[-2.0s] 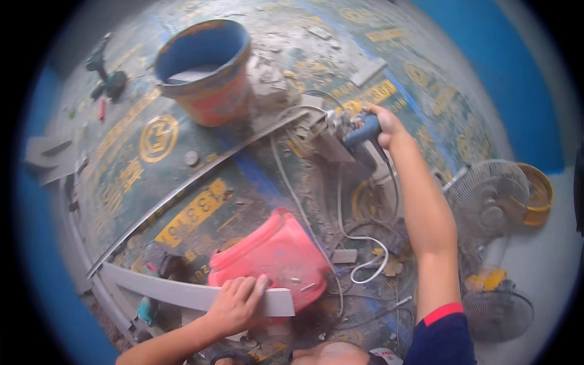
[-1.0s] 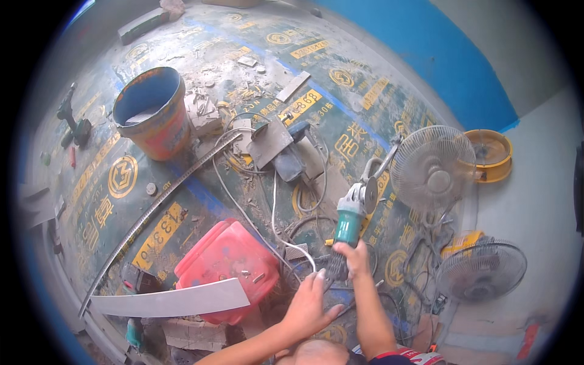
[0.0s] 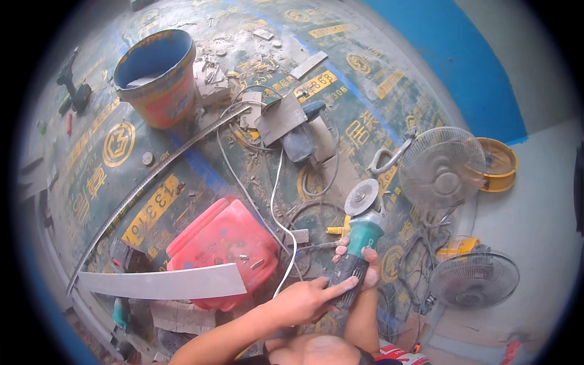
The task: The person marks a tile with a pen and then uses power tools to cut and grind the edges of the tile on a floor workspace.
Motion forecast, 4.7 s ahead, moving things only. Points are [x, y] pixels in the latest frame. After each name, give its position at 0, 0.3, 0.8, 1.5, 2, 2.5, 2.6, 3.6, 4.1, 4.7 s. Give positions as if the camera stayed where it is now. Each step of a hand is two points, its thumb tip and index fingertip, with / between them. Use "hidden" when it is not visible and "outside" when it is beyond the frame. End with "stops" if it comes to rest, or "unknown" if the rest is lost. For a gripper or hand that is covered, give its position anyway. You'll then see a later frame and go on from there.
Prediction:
long grey tile strip: [164, 286] [164, 286] [148, 288] [152, 287] [154, 290] stops
green and silver angle grinder: [363, 240] [360, 240] [349, 245] [311, 289] [302, 286] [302, 281] [302, 287] [302, 282] [301, 278] [303, 277]
left hand: [331, 310]/[354, 278] [329, 311]/[345, 279] [209, 308]/[199, 265] [209, 293]/[207, 264] [213, 299]/[210, 267] [215, 302]/[212, 274] stops
right hand: [369, 249]/[347, 235] [359, 249]/[347, 234] [334, 265]/[351, 238] [313, 310]/[307, 277] [316, 307]/[298, 275] [315, 302]/[297, 270] [315, 304]/[296, 273] [313, 303]/[299, 270] stops

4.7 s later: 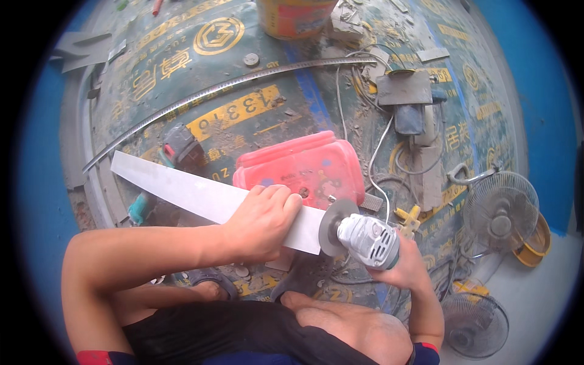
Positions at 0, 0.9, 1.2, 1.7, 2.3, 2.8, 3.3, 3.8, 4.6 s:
long grey tile strip: [212, 201] [208, 189] [207, 189] [205, 190] [204, 189] [207, 189] [207, 191] [203, 189] [202, 190]
green and silver angle grinder: [374, 244] [340, 257] [331, 254] [336, 246] [339, 250] [344, 242] [339, 251] [342, 249] [334, 250]
left hand: [275, 235]/[290, 208] [262, 225]/[285, 185] [261, 226]/[283, 187] [258, 226]/[282, 190] [262, 226]/[283, 188] [265, 226]/[285, 189] [263, 229]/[284, 192] [259, 228]/[281, 189] [254, 229]/[280, 194]
right hand: [369, 273]/[375, 236] [328, 286]/[330, 250] [320, 282]/[323, 243] [326, 277]/[326, 237] [326, 280]/[326, 241] [331, 271]/[331, 235] [327, 282]/[328, 244] [329, 280]/[331, 240] [324, 281]/[327, 241]

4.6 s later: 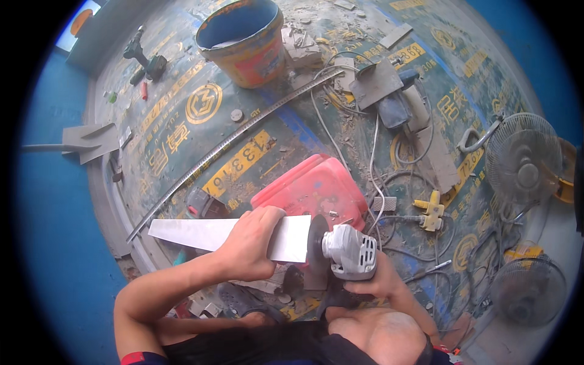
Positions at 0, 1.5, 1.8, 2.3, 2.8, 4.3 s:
long grey tile strip: [219, 235] [219, 237] [220, 236] [219, 233] [259, 204] [172, 181]
green and silver angle grinder: [351, 259] [355, 260] [355, 260] [361, 250] [354, 247] [239, 220]
left hand: [269, 256]/[281, 222] [271, 258]/[284, 226] [272, 257]/[284, 225] [271, 254]/[286, 221] [257, 218]/[273, 215] [199, 200]/[189, 145]
right hand: [346, 290]/[344, 253] [349, 291]/[346, 257] [348, 293]/[345, 257] [354, 280]/[349, 247] [341, 278]/[352, 245] [235, 249]/[226, 214]

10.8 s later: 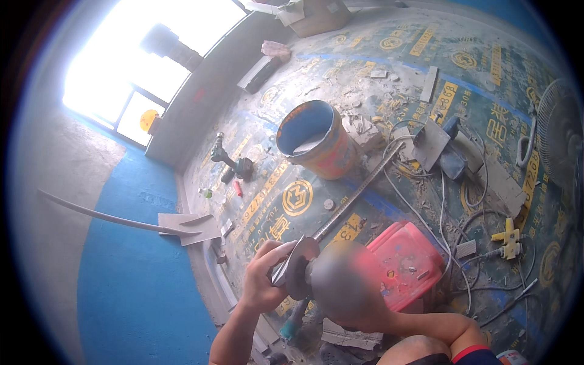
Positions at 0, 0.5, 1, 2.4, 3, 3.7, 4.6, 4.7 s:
long grey tile strip: [284, 267] [282, 269] [282, 265] [320, 280] [335, 302] stops
green and silver angle grinder: [341, 285] [342, 278] [343, 280] [489, 265] [460, 297] [448, 297] [447, 314] [446, 309]
left hand: [288, 280]/[298, 242] [289, 280]/[295, 245] [290, 278]/[293, 243] [363, 275]/[361, 266] [373, 280]/[373, 288] [376, 290]/[376, 296] [379, 296]/[373, 303] [379, 297]/[372, 305]
right hand: [322, 305]/[319, 278] [326, 313]/[327, 283] [324, 312]/[325, 284] [478, 301]/[487, 269] [463, 324]/[465, 285] [457, 323]/[453, 287] [457, 332]/[454, 296] [456, 329]/[454, 293]

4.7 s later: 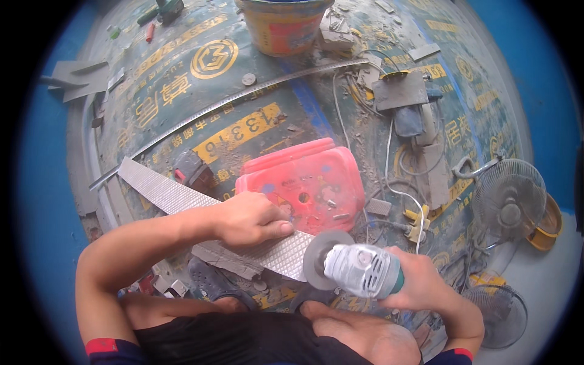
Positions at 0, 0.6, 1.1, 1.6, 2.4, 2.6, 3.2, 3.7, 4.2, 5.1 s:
long grey tile strip: [224, 219] [225, 220] [222, 221] [221, 226] [219, 228] [222, 225] [217, 228] [214, 192] [224, 198] [224, 198]
green and silver angle grinder: [367, 271] [368, 277] [381, 259] [364, 273] [363, 273] [362, 285] [375, 249] [416, 251] [425, 243] [438, 223]
left hand: [289, 228]/[272, 231] [290, 232]/[273, 235] [289, 232]/[272, 236] [287, 235]/[270, 239] [287, 239]/[269, 240] [290, 238]/[272, 239] [286, 242]/[267, 242] [297, 210]/[278, 195] [365, 292]/[378, 280] [403, 289]/[412, 256]
right hand: [375, 299]/[379, 257] [372, 303]/[376, 263] [381, 292]/[389, 256] [367, 304]/[373, 263] [369, 304]/[374, 266] [368, 309]/[373, 269] [379, 282]/[386, 248] [402, 278]/[408, 250] [426, 248]/[412, 234] [420, 225]/[421, 221]

